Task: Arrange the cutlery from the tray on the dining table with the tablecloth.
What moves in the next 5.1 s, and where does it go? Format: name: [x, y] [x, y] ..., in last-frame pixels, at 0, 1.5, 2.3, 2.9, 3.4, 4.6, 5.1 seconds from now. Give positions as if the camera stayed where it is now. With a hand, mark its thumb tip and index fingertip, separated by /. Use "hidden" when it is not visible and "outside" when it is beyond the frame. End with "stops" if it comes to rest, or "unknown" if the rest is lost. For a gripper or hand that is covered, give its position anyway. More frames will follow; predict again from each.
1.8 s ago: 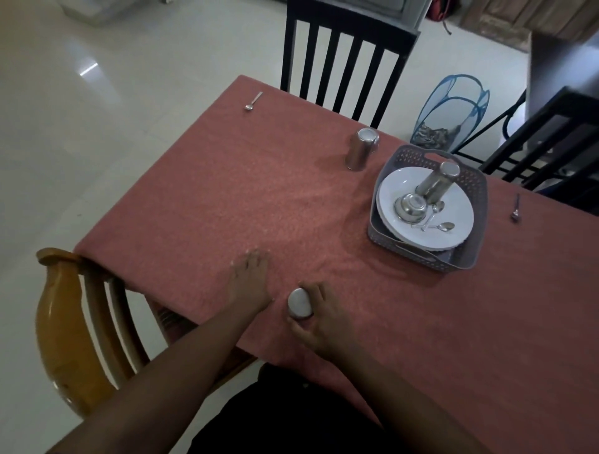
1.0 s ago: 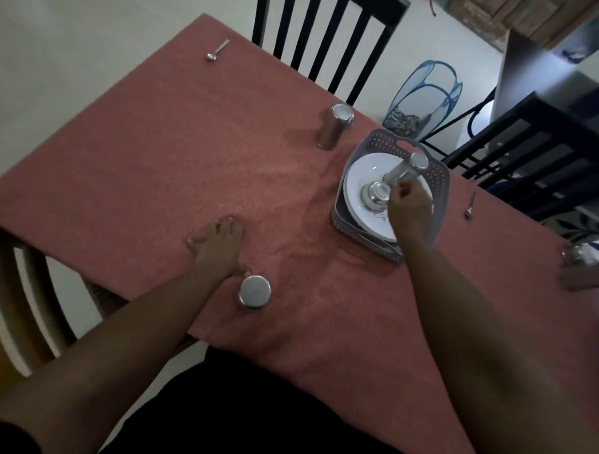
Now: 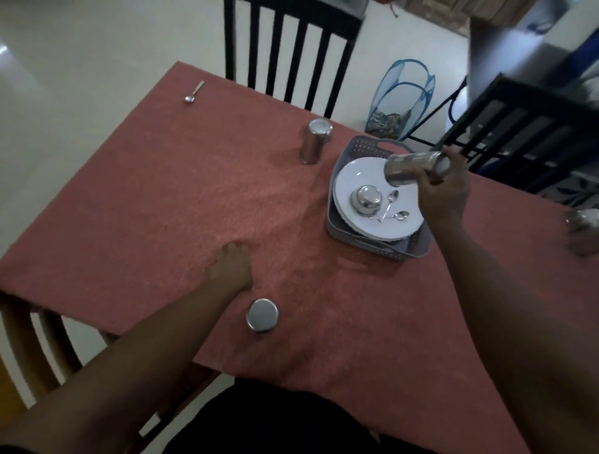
patterned steel tumbler: [416, 168] outside outside stops
small steel bowl: [367, 199] [367, 199] [367, 199] [367, 199] [363, 196] outside outside
left hand: [252, 289]/[240, 251] [480, 416]/[484, 363] [466, 374]/[467, 348] [354, 333]/[349, 275] [351, 330]/[346, 274] [483, 438]/[502, 380] outside/[511, 392]
right hand: [420, 172]/[440, 151] outside outside [399, 237]/[408, 222] [355, 207]/[371, 180] [585, 447]/outside outside

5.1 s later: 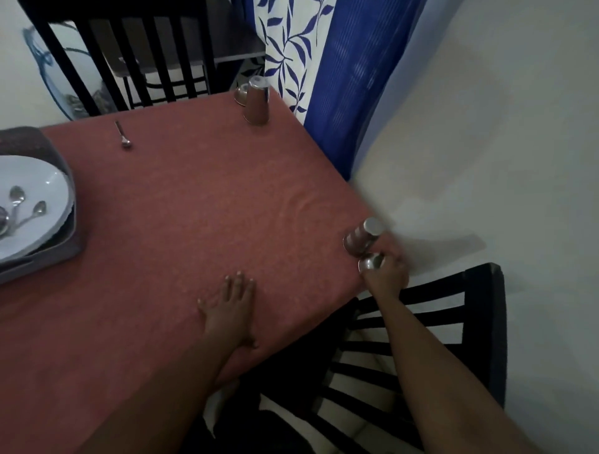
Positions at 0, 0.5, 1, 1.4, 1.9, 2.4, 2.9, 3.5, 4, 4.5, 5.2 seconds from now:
small steel bowl: [372, 264] [365, 251] [367, 255] [354, 259] hidden hidden hidden hidden hidden hidden hidden
small steel bowl: [3, 221] [3, 221] [3, 221] [3, 221] [3, 221] outside outside outside outside outside outside
left hand: [258, 346]/[249, 278] [258, 347]/[250, 278] [258, 329]/[247, 277] [102, 326]/[75, 304] [40, 376]/outside [3, 362]/outside outside outside outside outside [10, 408]/outside
right hand: [365, 262]/[382, 258] [353, 261]/[375, 242] [350, 261]/[388, 244] [233, 287]/[225, 280] outside outside outside outside outside outside outside

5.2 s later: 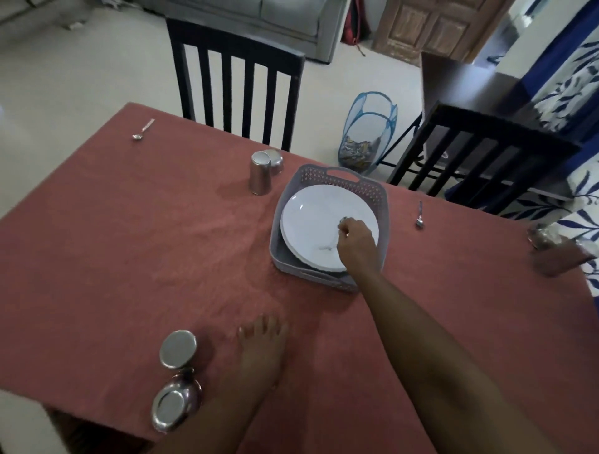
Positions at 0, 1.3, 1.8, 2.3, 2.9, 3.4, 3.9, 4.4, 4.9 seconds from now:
steel spoon: [343, 226] [129, 271] outside outside outside stops
steel spoon: [328, 248] [328, 248] [328, 248] [328, 248] [328, 248] [328, 248] [328, 248] [340, 246] [384, 291]
left hand: [267, 377]/[280, 320] [61, 389]/[56, 373] [74, 365]/[23, 320] [77, 367]/[33, 323] [74, 368]/[34, 323] [164, 285]/[160, 256] [303, 349]/[298, 297] [304, 377]/[301, 305] [305, 378]/[306, 308]
right hand: [344, 234]/[340, 231] [152, 258]/[155, 255] [3, 292]/[12, 292] outside/[2, 284] outside/[2, 273] [178, 233]/[168, 228] [350, 254]/[350, 248] [354, 238]/[360, 233] [406, 286]/[410, 285]

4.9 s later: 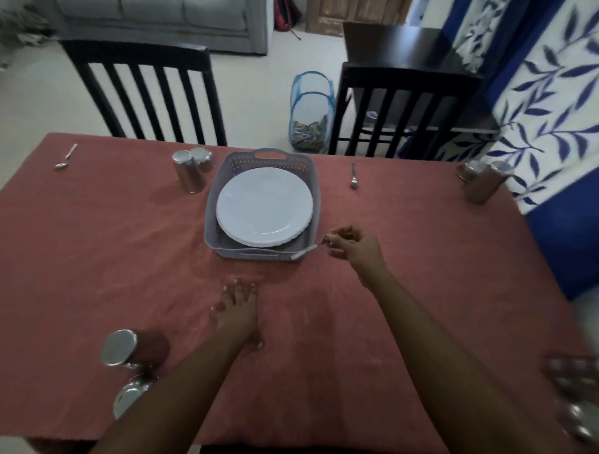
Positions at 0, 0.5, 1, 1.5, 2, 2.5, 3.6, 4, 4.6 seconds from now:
steel spoon: [312, 248] [367, 382] [369, 410] [380, 410] [385, 414] stops
plain white plate: [265, 206] [265, 206] [265, 206] [265, 206] [265, 206] [265, 206] [268, 207] [254, 205] [321, 238]
left hand: [260, 347]/[251, 284] [322, 414]/[335, 343] [322, 415]/[335, 342] [323, 414]/[334, 342] [327, 404]/[335, 341] [246, 364]/[250, 336] [121, 281]/[122, 269] [149, 252]/[152, 241] [270, 194]/[261, 186]
right hand: [330, 238]/[333, 236] [372, 363]/[371, 355] [369, 392]/[368, 383] [376, 391]/[375, 384] [381, 391]/[379, 379] [314, 305]/[320, 316] [230, 230]/[232, 230] [236, 248]/[226, 238] [371, 260]/[358, 251]

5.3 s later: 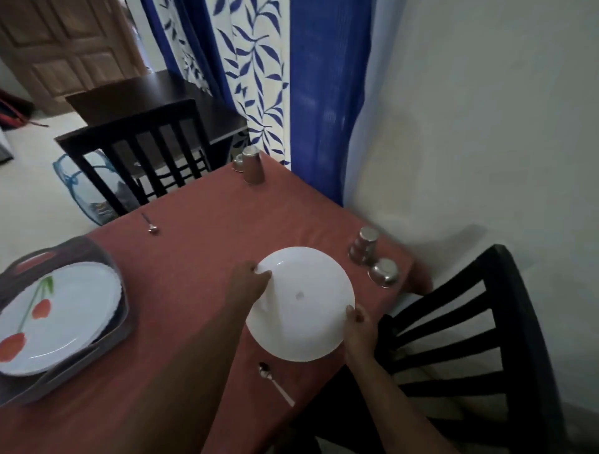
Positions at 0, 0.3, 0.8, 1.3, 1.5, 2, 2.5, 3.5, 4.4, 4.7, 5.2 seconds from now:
plain white plate: [299, 302] [320, 306] [320, 300] [308, 296] stops
white plate with red tulips: [56, 316] [56, 316] [56, 316] [56, 316] [56, 316] [56, 316] [76, 308] outside outside outside outside
left hand: [269, 274]/[262, 271] [296, 276]/[283, 267] [302, 279]/[288, 264] [251, 304]/[249, 296] [186, 326]/[186, 320] outside outside outside outside outside outside
right hand: [347, 309]/[343, 308] [364, 318]/[362, 319] [355, 332]/[350, 317] [306, 309]/[295, 297] [240, 320]/[232, 315] [22, 371]/[23, 355] [35, 367]/[39, 359] outside outside outside outside

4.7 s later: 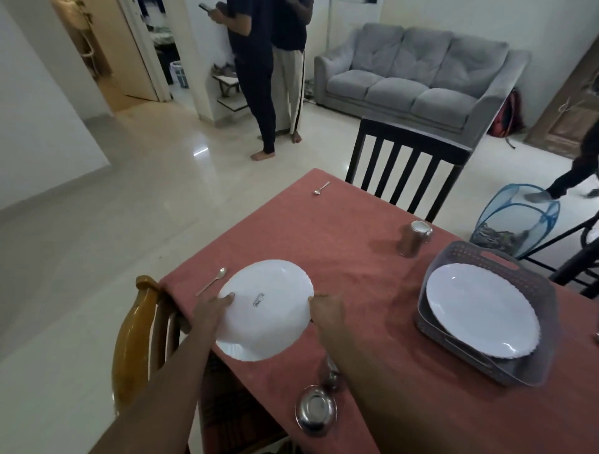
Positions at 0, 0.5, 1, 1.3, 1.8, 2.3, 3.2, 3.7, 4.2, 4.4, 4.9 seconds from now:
white plate with red tulips: [263, 308] [264, 324] stops
left hand: [233, 293]/[224, 294] [240, 309]/[220, 307] [243, 320]/[224, 313] [234, 326]/[226, 314] [234, 366]/[238, 349] [205, 344]/[213, 337] [209, 248]/[209, 254] [236, 213]/[242, 229] [266, 183]/[262, 191] [292, 175]/[290, 183] [366, 135]/[365, 143]
right hand: [314, 305]/[304, 297] [299, 322]/[300, 323] [295, 332]/[297, 331] [279, 348]/[279, 343] [263, 383]/[271, 370] [219, 369]/[223, 357] [229, 281]/[231, 271] [245, 242]/[241, 238] [267, 207]/[265, 204] [295, 199]/[293, 197] [353, 175]/[350, 174]

